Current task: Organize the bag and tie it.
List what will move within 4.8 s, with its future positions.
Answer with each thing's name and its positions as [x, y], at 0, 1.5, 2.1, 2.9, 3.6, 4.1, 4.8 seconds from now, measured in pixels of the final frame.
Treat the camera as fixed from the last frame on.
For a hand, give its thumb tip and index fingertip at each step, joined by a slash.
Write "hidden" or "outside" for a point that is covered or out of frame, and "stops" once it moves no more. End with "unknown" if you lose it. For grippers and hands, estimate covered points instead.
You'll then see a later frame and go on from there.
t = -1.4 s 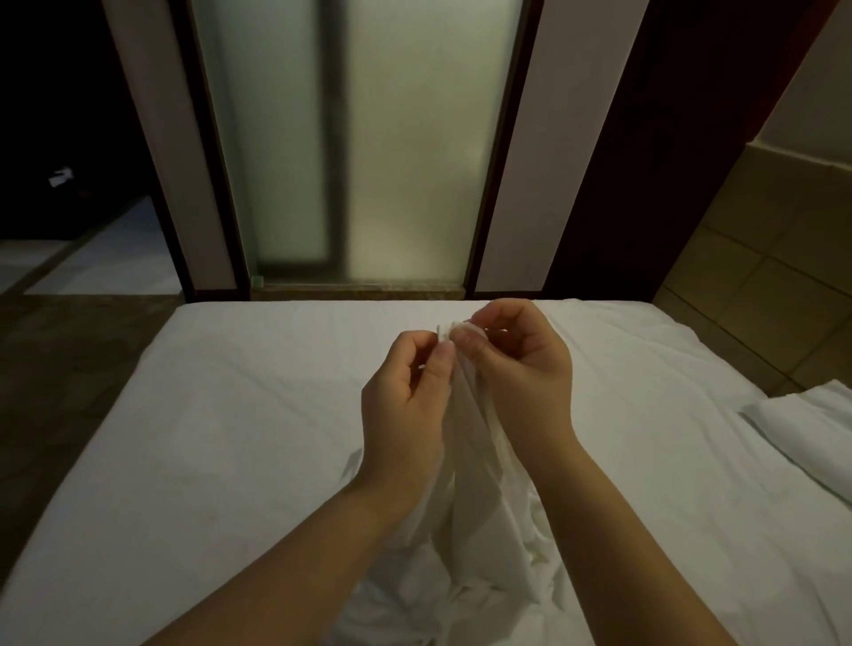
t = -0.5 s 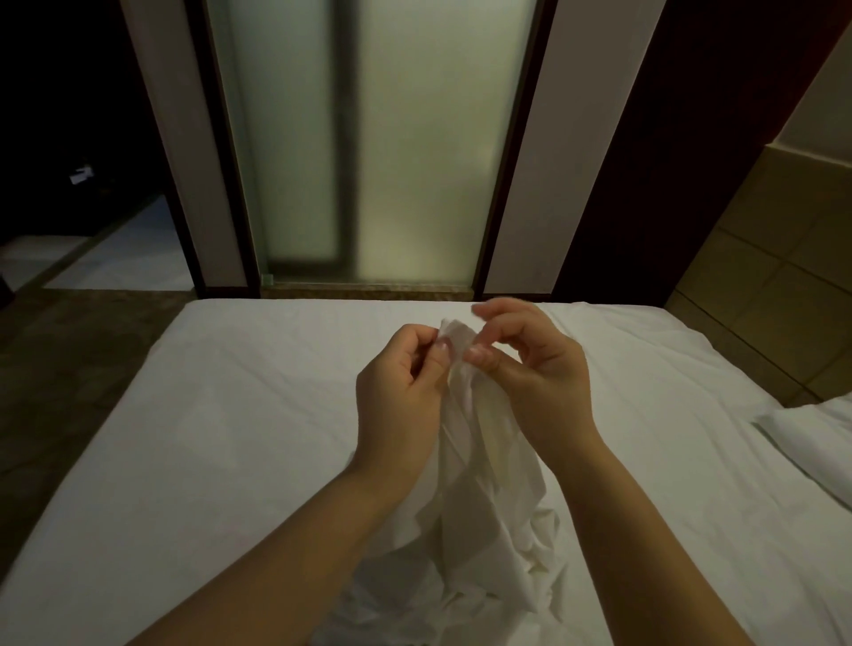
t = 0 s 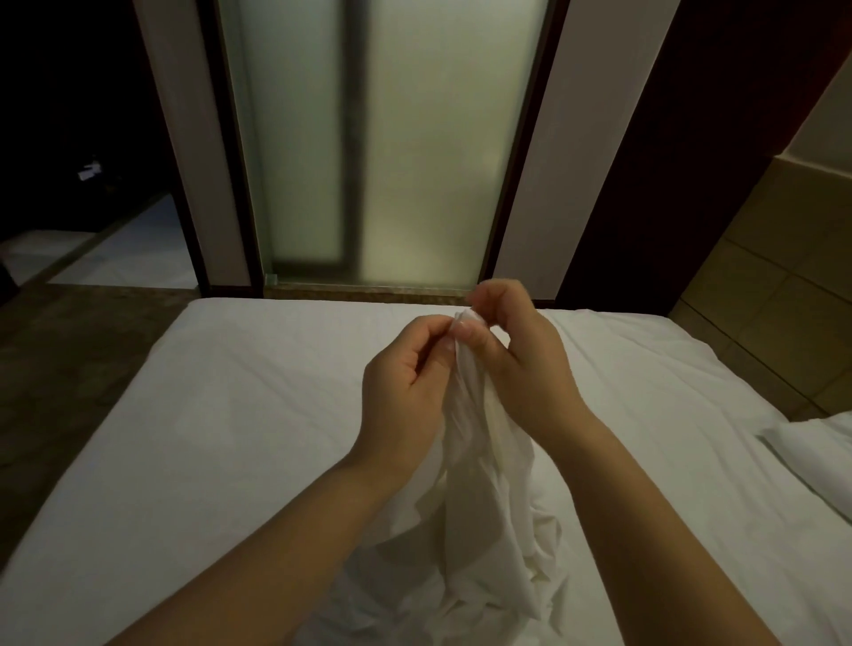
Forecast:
large white cloth sheet: [469, 519] [595, 484] [735, 165] outside [663, 202] [577, 323] [624, 309]
left hand: [459, 332]/[475, 318] [604, 424]/[578, 436] outside outside outside [663, 61]/[672, 70] [621, 129]/[617, 175]
right hand: [450, 315]/[464, 316] [827, 283]/[821, 292] outside unknown

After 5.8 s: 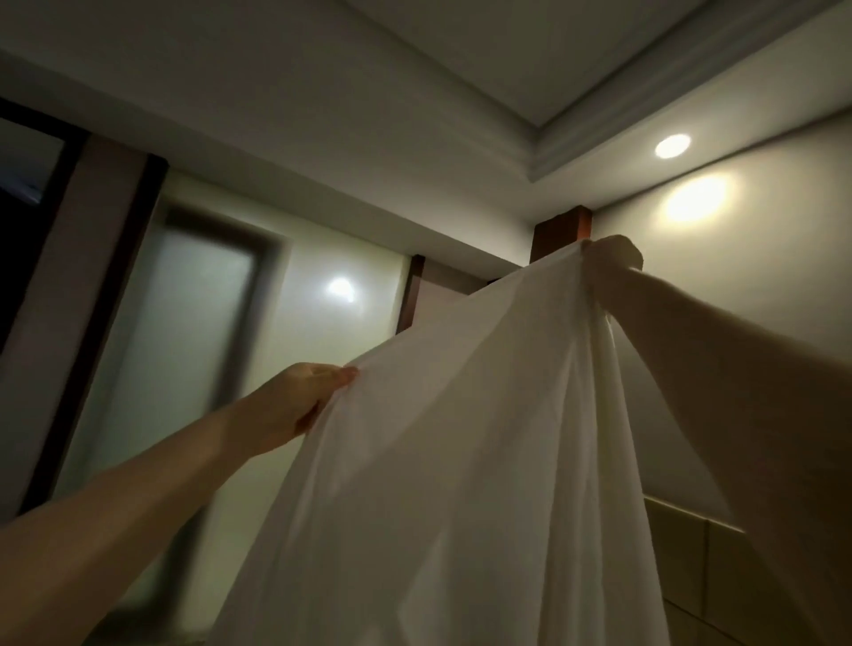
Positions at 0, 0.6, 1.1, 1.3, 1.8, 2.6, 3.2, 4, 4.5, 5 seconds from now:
large white cloth sheet: [473, 480] [423, 514] [417, 560] [403, 609] outside [404, 543] [401, 611] outside outside outside
left hand: [366, 377]/[369, 399] [327, 359]/[317, 377] [360, 379]/[355, 392] [423, 414]/[415, 421] [384, 460]/[377, 463] [400, 375]/[411, 376] [410, 443]/[407, 446] [379, 533]/[374, 540] [377, 595]/[367, 612] [327, 599]/[330, 620]
right hand: [599, 244]/[605, 246] [580, 317]/[573, 316] [564, 360]/[563, 340] [441, 420]/[429, 408] [366, 468]/[363, 491] [437, 327]/[431, 334] [427, 369]/[427, 371] [441, 381]/[449, 385] [469, 388]/[476, 393] [520, 454]/[519, 446]

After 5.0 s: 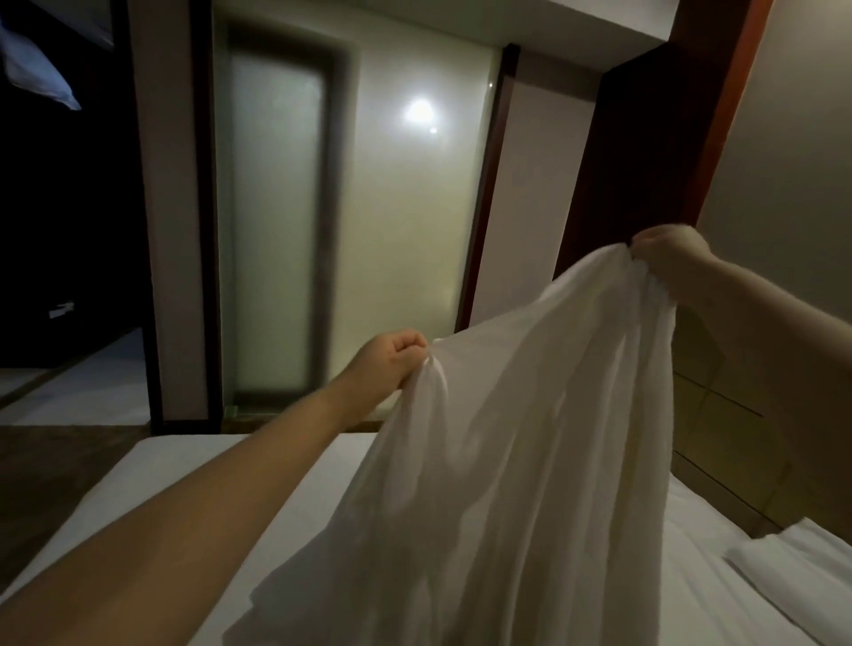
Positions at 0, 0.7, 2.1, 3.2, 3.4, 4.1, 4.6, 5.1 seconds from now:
large white cloth sheet: [513, 473] [445, 520] [426, 488] [446, 498] [463, 510] [493, 504] [422, 547] [364, 574]
left hand: [421, 357]/[423, 368] [427, 339]/[430, 355] [368, 357]/[386, 351] [444, 396]/[431, 405] [454, 413]/[439, 416] [351, 446]/[332, 469] [385, 387]/[356, 401] [321, 428]/[319, 443]
right hand: [629, 241]/[628, 236] [429, 337]/[431, 355] [457, 269]/[457, 279] [469, 255]/[470, 258] [489, 255]/[486, 258] [601, 271]/[596, 272] [418, 377]/[406, 349] [347, 398]/[358, 408]

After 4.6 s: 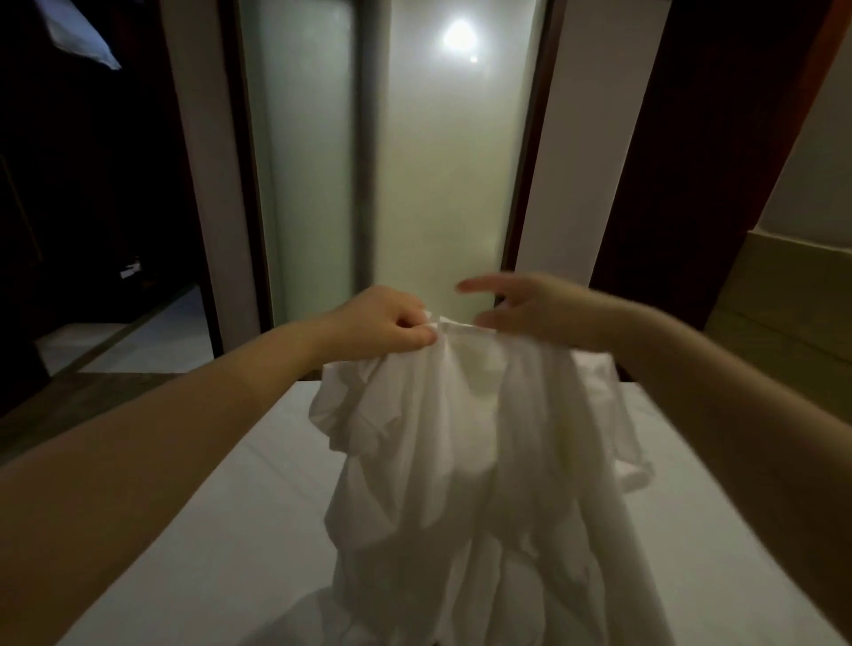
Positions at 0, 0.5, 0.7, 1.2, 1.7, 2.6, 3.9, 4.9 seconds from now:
large white cloth sheet: [479, 493] [421, 516] [416, 509] [435, 501] [418, 408] [404, 404] [372, 444] [440, 492]
left hand: [435, 330]/[406, 344] [371, 372]/[370, 387] [340, 416]/[332, 443] [307, 333]/[301, 368] [246, 235]/[258, 224] [209, 245]/[216, 265] [236, 293]/[237, 296] [480, 311]/[467, 307]
right hand: [472, 318]/[457, 289] [396, 342]/[408, 352] [410, 314]/[416, 320] [472, 298]/[478, 312] [454, 224]/[459, 235] [426, 234]/[429, 244] [389, 270]/[391, 283] [457, 235]/[445, 242]

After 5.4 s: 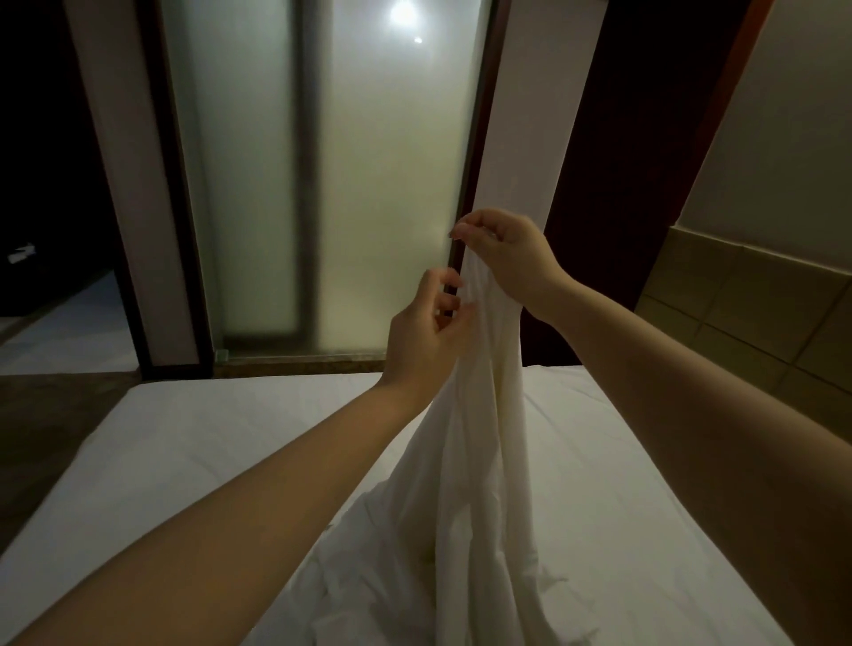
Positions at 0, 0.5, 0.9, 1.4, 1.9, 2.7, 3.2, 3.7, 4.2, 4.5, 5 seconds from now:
large white cloth sheet: [453, 513] [507, 546] [538, 554] [573, 436] [437, 616] outside outside outside [533, 545] [512, 541] [523, 591]
left hand: [475, 297]/[461, 281] [503, 356]/[485, 383] [495, 404]/[482, 448] [446, 232]/[459, 248] [408, 359]/[387, 387] [439, 468]/[440, 499] [512, 524]/[489, 525] [390, 477]/[396, 512] [338, 366]/[348, 385] [331, 391]/[349, 386] [445, 371]/[442, 392]
right hand: [457, 226]/[448, 233] [516, 224]/[506, 235] [608, 216]/[588, 221] [668, 90]/[647, 81] [382, 395]/[418, 398] [523, 358]/[527, 365] [683, 356]/[694, 372] [694, 310]/[684, 313] [782, 205]/[784, 210] [735, 296]/[711, 289] [670, 348]/[659, 307]

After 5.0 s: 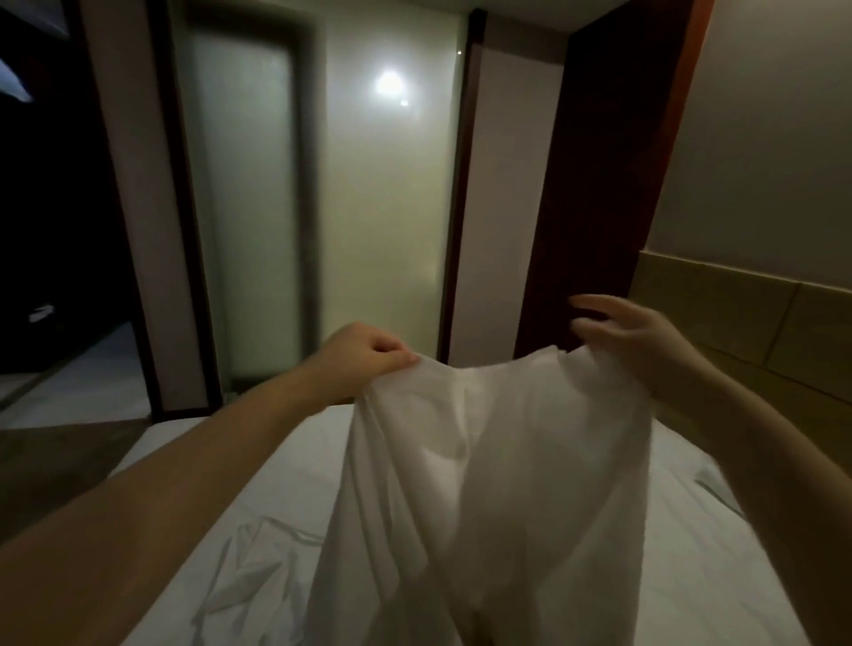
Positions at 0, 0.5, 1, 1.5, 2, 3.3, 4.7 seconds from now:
large white cloth sheet: [479, 506] [466, 628] outside outside outside outside [415, 525]
left hand: [416, 353]/[415, 368] [459, 427]/[472, 445] [439, 537]/[422, 574] [441, 550]/[446, 554] [499, 531]/[502, 518] [483, 589]/[503, 597] [359, 359]/[376, 385]
right hand: [569, 324]/[566, 299] [445, 436]/[455, 452] [485, 483]/[507, 522] [514, 458]/[528, 491] [497, 487]/[497, 496] [508, 587]/[488, 567] [402, 327]/[415, 338]

